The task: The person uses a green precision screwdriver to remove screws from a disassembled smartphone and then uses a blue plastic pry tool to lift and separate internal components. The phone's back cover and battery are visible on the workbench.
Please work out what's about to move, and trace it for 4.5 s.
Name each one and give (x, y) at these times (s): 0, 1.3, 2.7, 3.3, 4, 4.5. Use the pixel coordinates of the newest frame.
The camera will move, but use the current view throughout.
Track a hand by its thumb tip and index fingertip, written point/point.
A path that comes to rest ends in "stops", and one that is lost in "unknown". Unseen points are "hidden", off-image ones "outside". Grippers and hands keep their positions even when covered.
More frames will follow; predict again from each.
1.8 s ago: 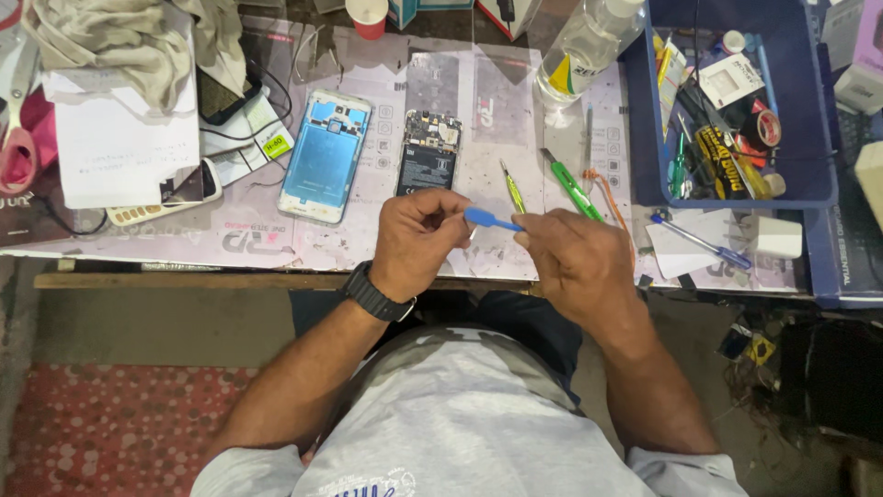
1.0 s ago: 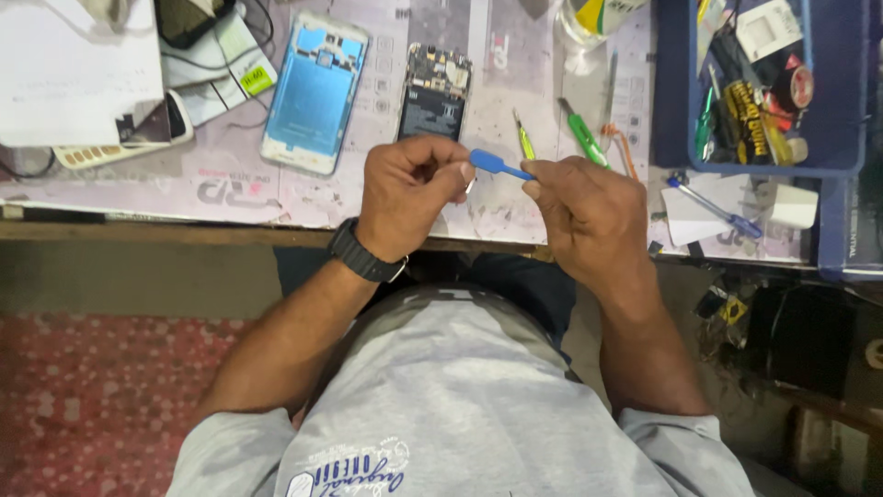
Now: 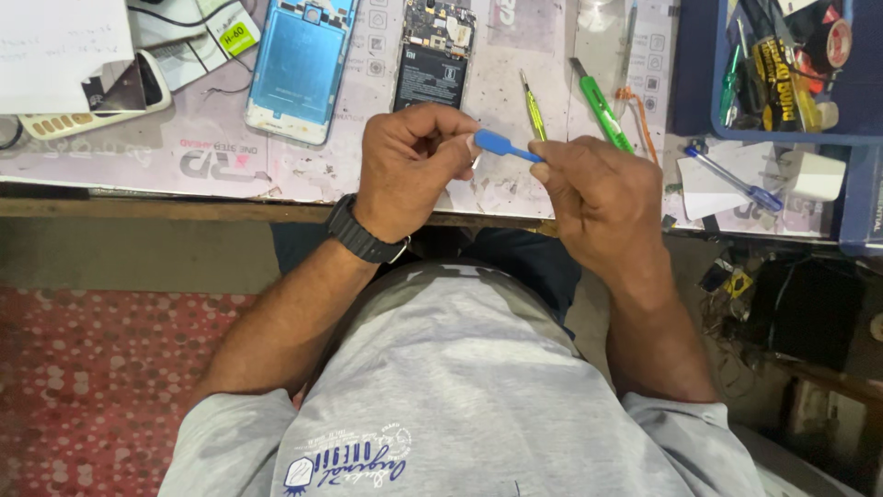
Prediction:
blue toothbrush: (537, 159) (543, 148) (592, 131) stops
opened smartphone with black battery: (433, 64) (433, 64) (433, 64) (433, 64) (436, 81) (439, 84)
small blue phone component with flex cable: (475, 153) (477, 142) (469, 129) (482, 136) (466, 139) (464, 150)
left hand: (475, 141)/(478, 134) (472, 135)/(478, 131) (463, 140)/(455, 97) (466, 142)/(448, 92) (438, 133)/(367, 44) (438, 79)/(404, 55)
right hand: (536, 161)/(540, 144) (538, 155)/(542, 136) (482, 151)/(468, 95) (479, 157)/(481, 136) (466, 152)/(470, 151) (464, 163)/(468, 166)

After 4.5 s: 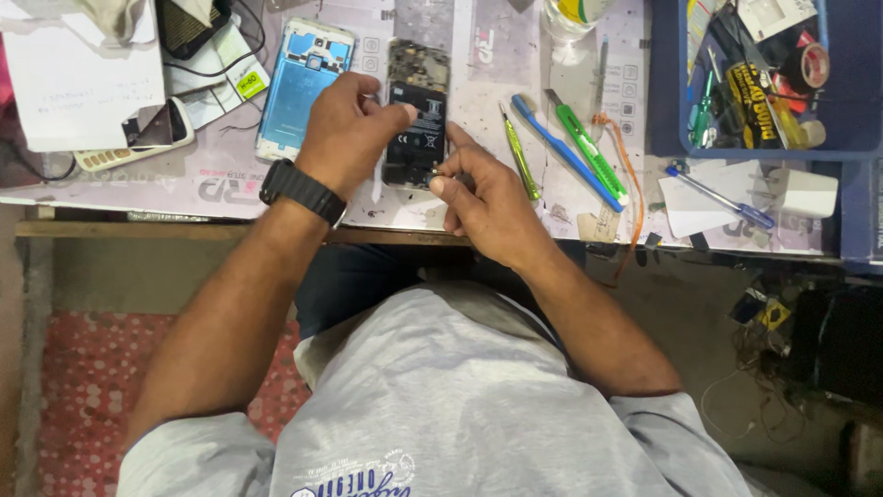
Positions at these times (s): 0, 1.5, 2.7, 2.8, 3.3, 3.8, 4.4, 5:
opened smartphone with black battery: (415, 113) (403, 126) (404, 143) (404, 143) (404, 142) (406, 139) (398, 114) (396, 107)
small blue phone component with flex cable: (437, 171) (409, 101) (454, 109) (446, 115) (429, 117) (442, 114) (430, 135) (426, 131)
left hand: (412, 109)/(385, 90) (390, 141)/(401, 75) (391, 150)/(409, 86) (391, 152)/(411, 87) (390, 153)/(411, 86) (393, 153)/(411, 86) (389, 128)/(391, 63) (385, 120)/(389, 58)
right hand: (436, 182)/(442, 186) (407, 114)/(415, 105) (466, 109)/(477, 98) (459, 113)/(470, 99) (436, 123)/(451, 103) (445, 122)/(453, 101) (438, 141)/(443, 120) (433, 138)/(441, 118)

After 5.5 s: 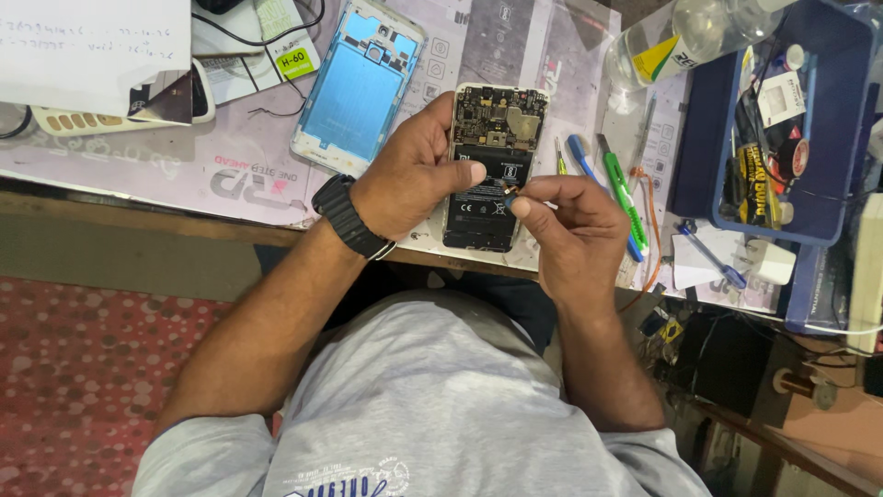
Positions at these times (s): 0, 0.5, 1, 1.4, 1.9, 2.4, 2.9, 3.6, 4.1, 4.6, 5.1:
opened smartphone with black battery: (493, 168) (490, 174) (488, 193) (488, 193) (485, 193) (484, 205) (482, 212) (481, 206) (481, 208) stops
small blue phone component with flex cable: (512, 197) (506, 207) (535, 192) (529, 186) (522, 187) (523, 204) (522, 214) (507, 212) (501, 211) (502, 210) (509, 212)
left hand: (482, 175)/(500, 111) (482, 175)/(501, 118) (482, 191)/(511, 132) (485, 192)/(509, 148) (486, 192)/(508, 148) (482, 204)/(515, 157) (481, 211)/(517, 173) (477, 202)/(510, 152) (468, 205)/(510, 156) stops
right hand: (521, 205)/(536, 189) (515, 216)/(528, 201) (544, 198)/(565, 182) (531, 194)/(554, 174) (533, 190)/(548, 171) (535, 207)/(558, 179) (535, 216)/(560, 188) (519, 218)/(540, 195) (511, 216)/(531, 191) (512, 216)/(533, 191) (518, 216)/(541, 192)

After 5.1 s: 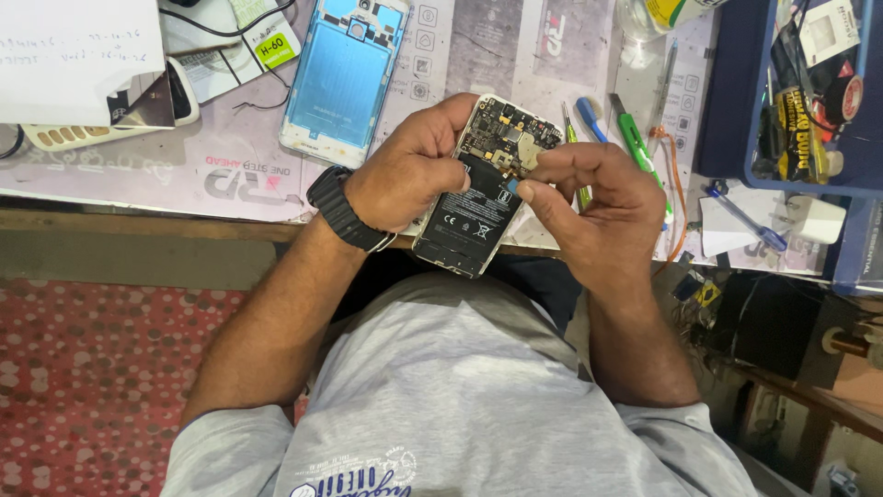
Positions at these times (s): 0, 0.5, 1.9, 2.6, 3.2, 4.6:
opened smartphone with black battery: (487, 186) (485, 180) (489, 176) (483, 156) (490, 160) (497, 159)
small blue phone component with flex cable: (513, 184) (515, 183) (506, 185) (501, 157) (508, 163) (516, 158)
left hand: (464, 183)/(513, 129) (463, 181)/(510, 129) (490, 179)/(515, 119) (479, 150)/(495, 100) (484, 157)/(502, 96) (471, 149)/(506, 106)
right hand: (524, 187)/(546, 159) (526, 188)/(547, 166) (519, 190)/(543, 160) (509, 184)/(540, 146) (524, 179)/(569, 122) (515, 176)/(528, 149)

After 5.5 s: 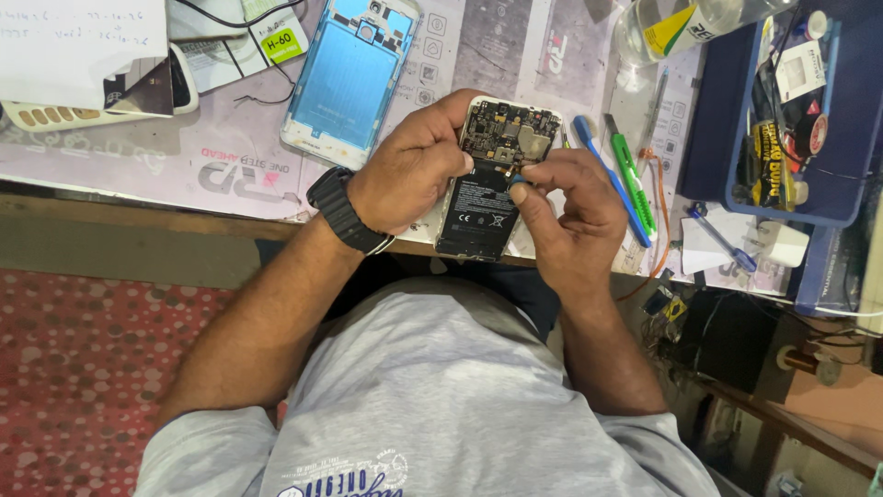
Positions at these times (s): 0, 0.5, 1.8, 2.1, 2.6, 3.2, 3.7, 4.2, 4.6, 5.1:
opened smartphone with black battery: (497, 178) (496, 179) (491, 184) (489, 185) stops
small blue phone component with flex cable: (516, 177) (511, 183) (512, 166) (507, 167) (506, 167) (503, 163) (497, 165) stops
left hand: (469, 164)/(515, 123) (469, 164)/(516, 116) (473, 171)/(525, 123) (470, 170)/(522, 120) (472, 171)/(522, 118) (481, 162)/(521, 126) (476, 157)/(509, 135) (472, 149)/(490, 130) (473, 152)/(488, 130) (461, 159)/(499, 107)
right hand: (514, 192)/(530, 174) (512, 187)/(527, 181) (524, 159)/(563, 144) (522, 160)/(562, 142) (522, 158)/(564, 134) (520, 156)/(564, 134) (513, 159)/(556, 135) (503, 157)/(545, 132) (502, 155)/(541, 131) (528, 148)/(563, 136)

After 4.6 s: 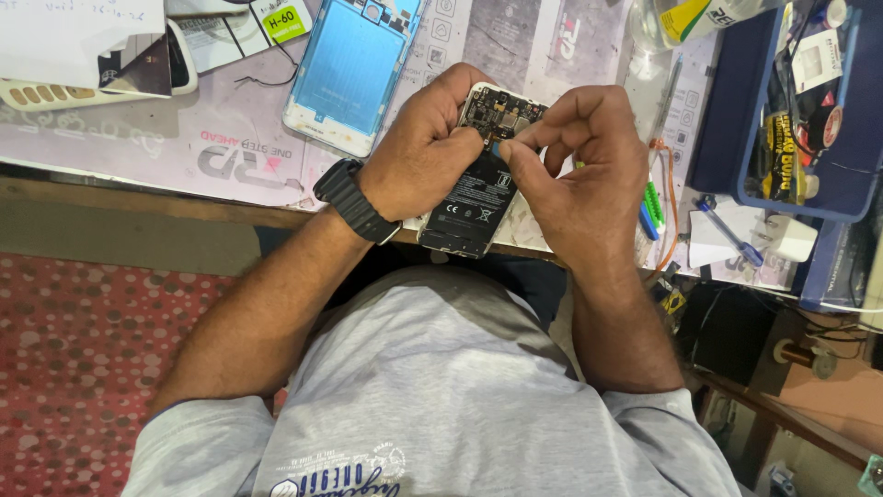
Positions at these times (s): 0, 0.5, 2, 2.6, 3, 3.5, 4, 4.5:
opened smartphone with black battery: (483, 171) (490, 171) (492, 164) (493, 162) (493, 164) (491, 155) (498, 147) (500, 159)
small blue phone component with flex cable: (497, 146) (501, 146) (503, 139) (500, 133) (501, 134) (497, 126) hidden hidden
left hand: (480, 138)/(497, 116) (468, 145)/(508, 92) (476, 137)/(506, 71) (477, 133)/(503, 73) (478, 133)/(504, 74) (474, 127)/(498, 75) (501, 76)/(496, 19) unknown
right hand: (511, 141)/(552, 116) (536, 135)/(574, 122) (520, 142)/(556, 120) (497, 140)/(551, 90) (499, 139)/(542, 91) (523, 178)/(565, 121) (529, 191)/(570, 162) (507, 193)/(521, 193)

